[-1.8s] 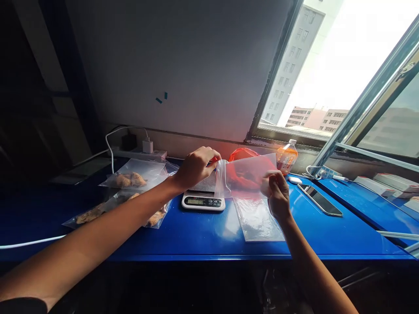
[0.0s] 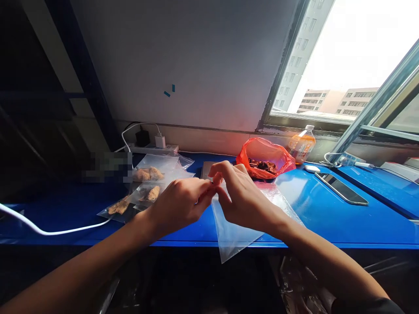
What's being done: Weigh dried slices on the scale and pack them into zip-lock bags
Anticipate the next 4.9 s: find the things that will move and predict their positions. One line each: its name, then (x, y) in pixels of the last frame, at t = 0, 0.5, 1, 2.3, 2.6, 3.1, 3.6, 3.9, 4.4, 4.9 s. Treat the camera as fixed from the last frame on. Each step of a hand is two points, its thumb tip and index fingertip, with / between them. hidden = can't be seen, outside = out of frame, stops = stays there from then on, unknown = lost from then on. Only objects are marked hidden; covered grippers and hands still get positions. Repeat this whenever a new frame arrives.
clear zip-lock bag: (234, 229) (237, 244) (228, 230) (274, 213) stops
clear zip-lock bag: (154, 169) (154, 169) (154, 169) (227, 169) (220, 192) (223, 202) (220, 212) (221, 218) (224, 216) (222, 220)
left hand: (212, 191)/(207, 200) (210, 222)/(201, 239) (204, 207)/(191, 223) (215, 159)/(227, 153) (217, 175)/(226, 172) (230, 176)/(232, 176) (229, 181)/(231, 184) (229, 184)/(233, 184) (230, 181)/(232, 185) (233, 184)/(234, 186)
right hand: (224, 192)/(212, 180) (242, 192)/(238, 193) (262, 202)/(255, 194) (244, 158)/(240, 166) (238, 169)/(240, 178) (233, 176)/(234, 181) (231, 183)/(239, 187) (231, 183)/(238, 189) (233, 182)/(238, 186) (232, 185)/(235, 191)

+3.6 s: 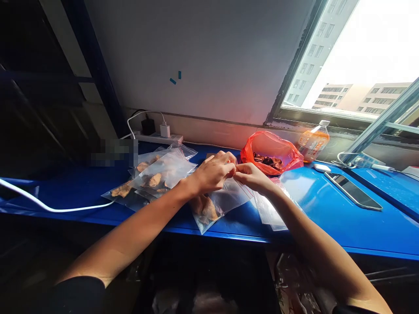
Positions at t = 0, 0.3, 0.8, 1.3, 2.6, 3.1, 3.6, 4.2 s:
clear zip-lock bag: (217, 202) (218, 209) (221, 206) (219, 210) (217, 145) (301, 131) (285, 142) (296, 138)
left hand: (229, 173)/(232, 176) (230, 175)/(233, 176) (230, 172)/(232, 177) (233, 176)/(234, 178) (209, 134)/(205, 135) (219, 153)/(226, 145) (221, 158)/(229, 154) (223, 163)/(231, 160)
right hand: (231, 175)/(239, 180) (231, 175)/(238, 181) (233, 173)/(238, 179) (232, 177)/(235, 183) (239, 153)/(228, 158) (311, 139)/(312, 142) (303, 146)/(302, 145) (316, 143)/(313, 142)

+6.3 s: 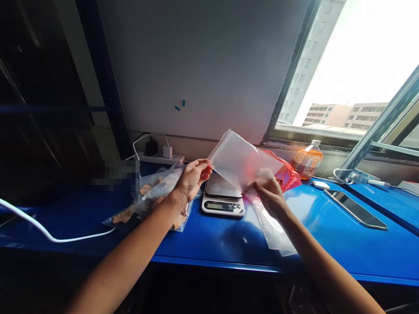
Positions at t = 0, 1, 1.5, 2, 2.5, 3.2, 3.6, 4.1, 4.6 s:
clear zip-lock bag: (242, 163) (244, 244) (254, 243) (252, 222) (256, 216) (290, 222) stops
clear zip-lock bag: (159, 192) (159, 192) (159, 192) (159, 192) (159, 192) (173, 198) (173, 195) (194, 207) (197, 212)
left hand: (211, 162)/(211, 163) (234, 194)/(236, 189) (232, 201)/(233, 203) (237, 196)/(227, 201) (223, 186)/(221, 189) (185, 188)/(189, 182) (187, 188)/(188, 186) (216, 190)/(219, 190) (220, 190)/(222, 193)
right hand: (254, 183)/(255, 177) (238, 196)/(240, 193) (235, 198)/(236, 197) (257, 178)/(261, 179) (260, 184)/(257, 179) (280, 174)/(282, 174) (227, 175)/(230, 180) (217, 188)/(218, 180) (223, 194)/(222, 188)

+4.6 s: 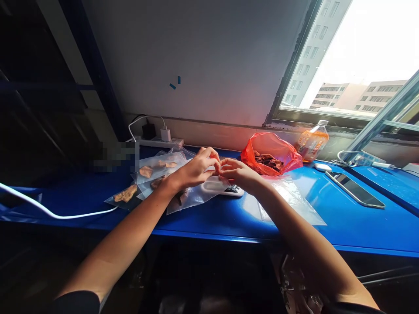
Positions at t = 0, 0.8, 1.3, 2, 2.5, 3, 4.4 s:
clear zip-lock bag: (192, 189) (201, 189) (214, 157) (211, 135) (253, 138) (272, 140) (232, 141)
left hand: (217, 171)/(219, 174) (216, 168)/(217, 168) (193, 134)/(191, 142) (184, 131)/(189, 137) (200, 149)/(201, 150) (207, 148)/(208, 151) (209, 142)/(215, 145)
right hand: (220, 174)/(219, 168) (215, 168)/(222, 174) (246, 140)/(241, 142) (216, 159)/(216, 159) unknown

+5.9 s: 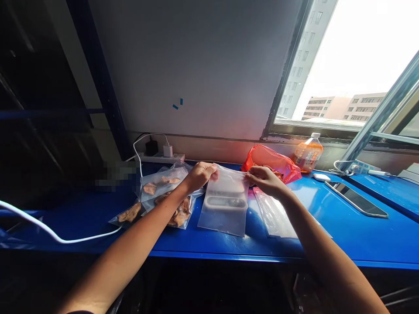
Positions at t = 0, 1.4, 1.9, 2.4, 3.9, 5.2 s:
clear zip-lock bag: (225, 201) (227, 204) (231, 194) (287, 212) stops
clear zip-lock bag: (160, 183) (160, 183) (160, 183) (167, 184) (209, 187) (206, 158)
left hand: (216, 167)/(217, 181) (221, 173)/(206, 181) (217, 164)/(211, 178) (189, 183)/(197, 182) (226, 188)/(228, 189) (191, 143)/(192, 147)
right hand: (244, 176)/(249, 182) (242, 174)/(243, 168) (246, 162)/(244, 164) unknown

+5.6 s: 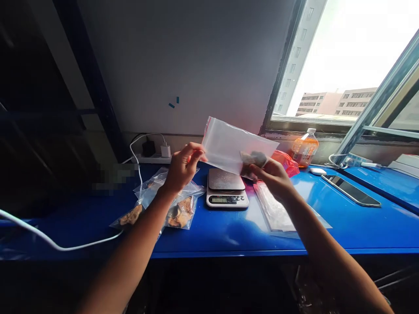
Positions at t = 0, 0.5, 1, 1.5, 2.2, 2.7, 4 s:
clear zip-lock bag: (236, 149) (273, 156) (264, 130) (246, 152) (233, 153) (229, 166) (230, 210)
left hand: (203, 151)/(203, 154) (216, 169)/(224, 156) (218, 166)/(219, 158) (221, 169)/(220, 173) (208, 156)/(205, 157) (200, 158)/(195, 146) (218, 179)/(214, 187)
right hand: (249, 168)/(248, 169) (281, 147)/(285, 156) (280, 121)/(274, 123) (270, 147)/(270, 148) (256, 156)/(263, 159) (251, 158)/(246, 164) (231, 178)/(236, 175)

